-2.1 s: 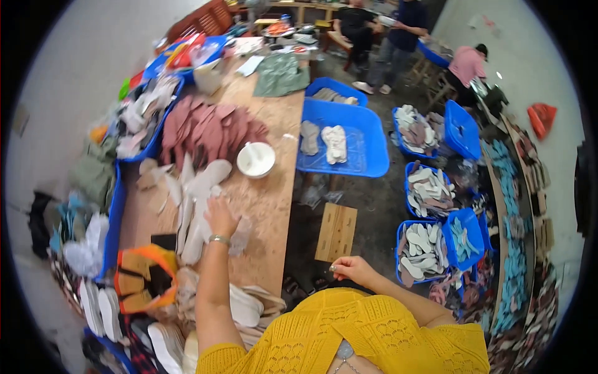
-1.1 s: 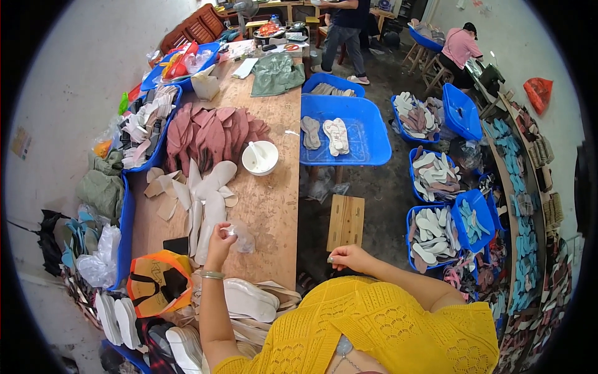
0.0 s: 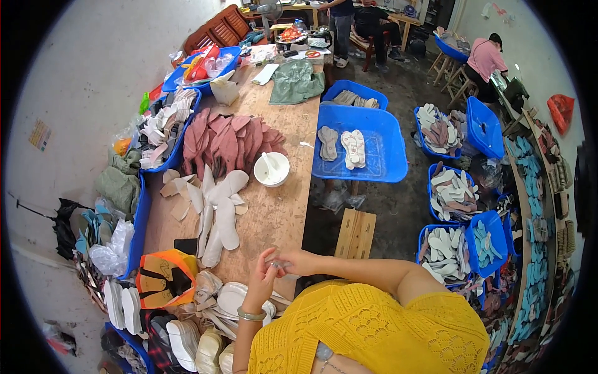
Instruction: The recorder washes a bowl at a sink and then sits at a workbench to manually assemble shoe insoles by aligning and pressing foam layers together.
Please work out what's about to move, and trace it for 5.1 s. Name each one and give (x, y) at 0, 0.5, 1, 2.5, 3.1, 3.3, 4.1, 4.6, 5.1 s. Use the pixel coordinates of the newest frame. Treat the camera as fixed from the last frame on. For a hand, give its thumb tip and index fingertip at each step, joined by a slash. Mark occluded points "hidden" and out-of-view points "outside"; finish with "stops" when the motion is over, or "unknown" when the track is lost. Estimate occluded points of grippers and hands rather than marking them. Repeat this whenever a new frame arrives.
white bowl with spoon: (271, 169) (271, 169) (271, 169) (271, 169) (271, 169) (271, 169) (275, 170) (313, 233) (388, 260)
small clear plastic bag: (278, 266) (284, 258) (293, 257) (282, 266) (274, 260) (270, 274) (270, 284) (285, 264) hidden
left hand: (275, 267)/(274, 251) (282, 268)/(276, 256) (285, 264)/(279, 257) (279, 267)/(274, 258) (283, 273)/(283, 266) (269, 279)/(272, 275) (265, 295)/(263, 283) (291, 269)/(289, 256) (359, 266)/(360, 260)
right hand: (284, 272)/(276, 269) (283, 251)/(277, 249) (291, 247)/(286, 243) (287, 268)/(278, 261) (281, 264)/(271, 255) (282, 210)/(282, 205) (282, 184)/(282, 182) (329, 247)/(325, 234) (394, 268)/(387, 255)

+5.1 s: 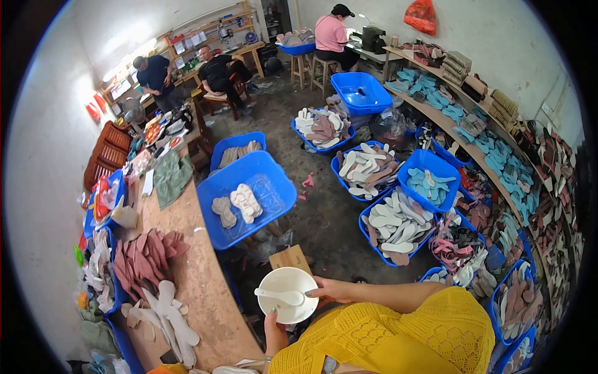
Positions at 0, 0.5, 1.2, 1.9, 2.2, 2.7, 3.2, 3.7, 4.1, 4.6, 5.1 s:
white bowl with spoon: (288, 295) (383, 215) (401, 168) (333, 122) (308, 113) (291, 87) (275, 74) (254, 65) (240, 66) (235, 59) (237, 56)
small clear plastic bag: hidden hidden (373, 201) (310, 156) (296, 154) (283, 118) (268, 104) (249, 89) hidden hidden hidden
left hand: (275, 310)/(279, 302) (359, 236)/(358, 232) (380, 181)/(382, 190) (322, 141)/(328, 147) (303, 136)/(310, 140) (285, 106)/(290, 109) (273, 89)/(277, 93) (253, 76)/(256, 79) (238, 76)/(240, 79) (234, 68)/(235, 75) (233, 67)/(236, 70)
right hand: (307, 295)/(301, 284) (384, 222)/(375, 217) (406, 184)/(399, 185) (348, 136)/(344, 141) (324, 123)/(322, 131) (303, 97)/(301, 103) (288, 81)/(287, 87) (266, 70)/(266, 76) (249, 71)/(248, 77) (242, 64)/(241, 70) (245, 61)/(243, 66)

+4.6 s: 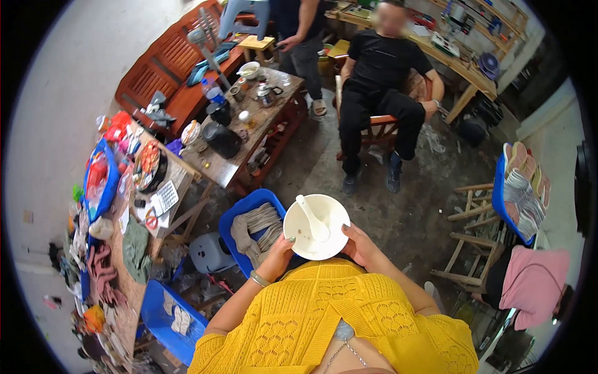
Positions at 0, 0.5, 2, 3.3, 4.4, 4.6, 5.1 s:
white bowl with spoon: (317, 227) (343, 209) (327, 112) (333, 112) (454, 208) (466, 212) (506, 198)
small clear plastic bag: hidden hidden (234, 96) (246, 83) (246, 83) (246, 83) hidden
left hand: (293, 238)/(301, 225) (314, 211)/(326, 208) (228, 86)/(232, 85) (289, 157)/(290, 160) (300, 212)/(298, 212) (320, 199)/(317, 199) (428, 169)/(426, 168)
right hand: (344, 225)/(336, 219) (366, 216)/(356, 209) (338, 111)/(337, 116) (341, 114)/(342, 120) (461, 230)/(456, 221) (471, 231)/(466, 222) (511, 211)/(504, 208)

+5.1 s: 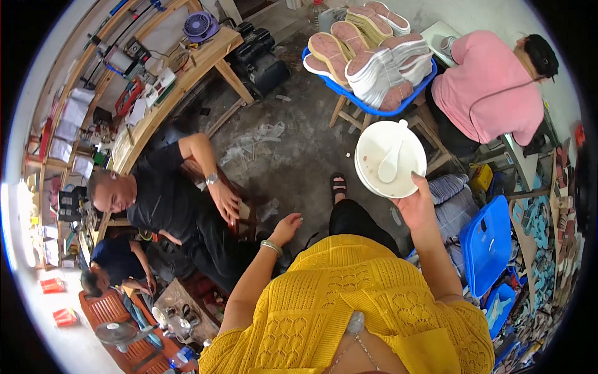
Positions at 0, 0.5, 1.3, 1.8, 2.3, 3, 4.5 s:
white bowl with spoon: (391, 159) (337, 20) outside outside outside outside outside
left hand: (301, 221)/(299, 216) (281, 157)/(279, 154) (256, 42)/(260, 49) (280, 22)/(279, 24) (297, 11)/(299, 15) outside outside
right hand: (415, 174)/(401, 164) (365, 29)/(355, 34) outside/(314, 4) outside/(325, 0) outside outside outside

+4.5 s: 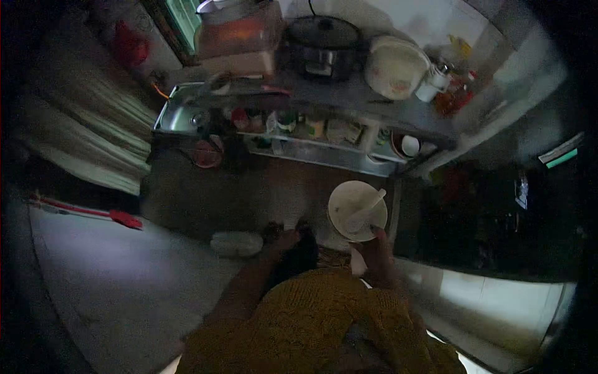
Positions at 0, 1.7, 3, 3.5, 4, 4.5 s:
white bowl with spoon: (358, 211) (171, 58) (198, 108) (197, 108) (183, 90) (183, 90)
water tap handle: hidden hidden (145, 65) (156, 70) (154, 73) (150, 59)
left hand: (302, 240)/(305, 241) (230, 214)/(227, 209) (150, 86)/(147, 82) (154, 88)/(157, 84) (160, 88)/(158, 89) (158, 91)/(157, 89)
right hand: (378, 226)/(368, 217) (213, 95)/(210, 108) (217, 135)/(226, 135) (212, 137)/(221, 138) (194, 122)/(193, 123) (203, 117)/(200, 118)

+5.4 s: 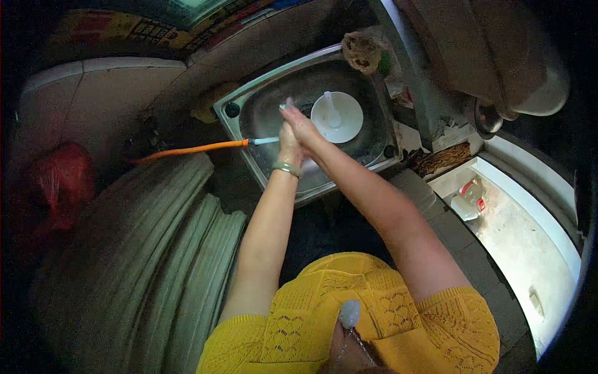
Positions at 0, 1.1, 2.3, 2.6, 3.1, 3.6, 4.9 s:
white bowl with spoon: (336, 117) (325, 117) (353, 122) (353, 122) hidden hidden hidden
water tap handle: (136, 144) (116, 154) (156, 137) (156, 137) hidden hidden hidden
left hand: (299, 111)/(313, 113) (139, 137)/(136, 136) (285, 213)/(278, 189) (367, 204)/(363, 184) (456, 160)/(457, 143) (500, 144)/(500, 136) (512, 282)/(512, 279)
right hand: (298, 108)/(297, 104) (343, 123)/(339, 123) (346, 201)/(337, 192) (437, 198)/(437, 189) (452, 216)/(454, 208) (469, 211)/(466, 211) (464, 232)/(459, 231)

